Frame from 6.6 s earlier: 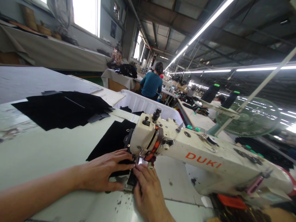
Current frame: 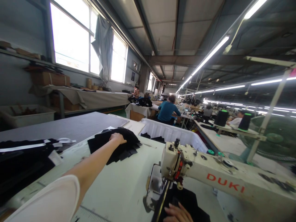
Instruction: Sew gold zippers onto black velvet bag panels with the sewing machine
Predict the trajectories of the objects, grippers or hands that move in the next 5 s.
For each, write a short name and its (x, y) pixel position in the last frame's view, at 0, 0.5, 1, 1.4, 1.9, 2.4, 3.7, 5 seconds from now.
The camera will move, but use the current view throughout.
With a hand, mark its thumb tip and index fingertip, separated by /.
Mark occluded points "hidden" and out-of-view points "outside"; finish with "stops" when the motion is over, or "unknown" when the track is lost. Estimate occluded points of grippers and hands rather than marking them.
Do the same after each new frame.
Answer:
black velvet panel with leather tab: hidden hidden (191, 217) outside outside (192, 219) (194, 214) (195, 213)
gold zipper on black tape: hidden hidden (160, 214) outside (162, 219) (163, 217) (163, 208) (164, 212)
plain black velvet panel: (116, 141) (108, 146) (91, 162) (133, 216) (136, 206) (138, 202) (139, 196) (142, 196)
left hand: (129, 135)/(128, 133) (119, 137)/(119, 136) (119, 152)/(116, 154) outside outside/(164, 206) outside/(165, 201) outside/(166, 197) (159, 218)/(167, 189)

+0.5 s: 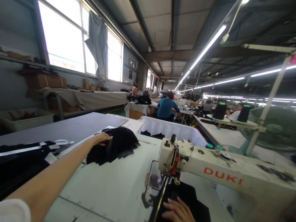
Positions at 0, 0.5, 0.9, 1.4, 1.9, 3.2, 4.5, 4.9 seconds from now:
black velvet panel with leather tab: hidden (189, 211) outside (191, 221) (191, 213) (193, 208) (193, 207) outside
gold zipper on black tape: hidden (158, 210) outside (160, 214) (161, 213) (162, 204) (163, 207) (162, 216)
plain black velvet panel: (105, 146) (87, 163) (131, 213) (134, 204) (136, 199) (137, 193) (140, 193) (132, 214)
left hand: (117, 136)/(116, 135) (116, 151)/(114, 154) outside outside/(162, 202) outside/(164, 197) outside/(164, 193) (158, 213)/(165, 185) (159, 208)/(165, 185)

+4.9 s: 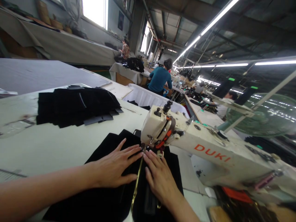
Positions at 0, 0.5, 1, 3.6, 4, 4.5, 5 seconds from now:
black velvet panel with leather tab: (160, 188) (167, 193) (168, 195) (167, 174) (169, 165) (170, 160) (168, 156)
gold zipper on black tape: (137, 180) (141, 171) (141, 175) (142, 159) (144, 152) (144, 152) hidden
plain black velvet panel: (102, 179) (100, 175) (99, 177) (112, 159) (119, 149) (123, 141) (123, 138)
left hand: (135, 173)/(145, 153) (110, 212)/(128, 189) (111, 214)/(129, 191) (114, 215)/(132, 182) (123, 189)/(141, 165) (129, 177)/(143, 156) (129, 171)/(142, 158)
right hand: (148, 167)/(142, 154) outside/(133, 188) outside/(130, 210) (137, 181)/(133, 181) (141, 167)/(137, 165) (147, 159)/(146, 151) (148, 154)/(147, 150)

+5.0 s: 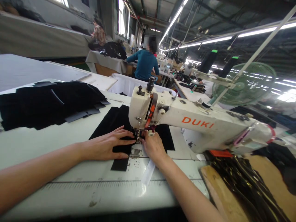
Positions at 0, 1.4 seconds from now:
left hand: (126, 156)/(137, 142) (128, 149)/(138, 137)
right hand: (143, 138)/(141, 135) (143, 145)/(137, 136)

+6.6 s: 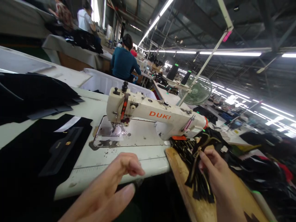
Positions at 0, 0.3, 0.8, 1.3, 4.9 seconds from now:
gold zipper on black tape: (195, 165) (149, 166) (122, 172) (117, 160) (132, 146)
right hand: (200, 153)/(202, 158) (146, 171)/(144, 166) (123, 170)/(121, 168) (118, 145)/(118, 137) (114, 141)/(119, 141)

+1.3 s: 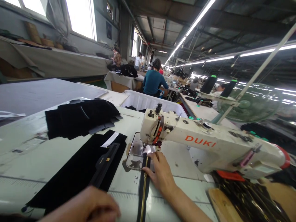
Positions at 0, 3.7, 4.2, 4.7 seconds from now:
gold zipper on black tape: (144, 188) (161, 172) stops
right hand: (146, 169)/(146, 159) (142, 163)/(148, 164) (144, 167)/(150, 172) (156, 148)/(154, 150)

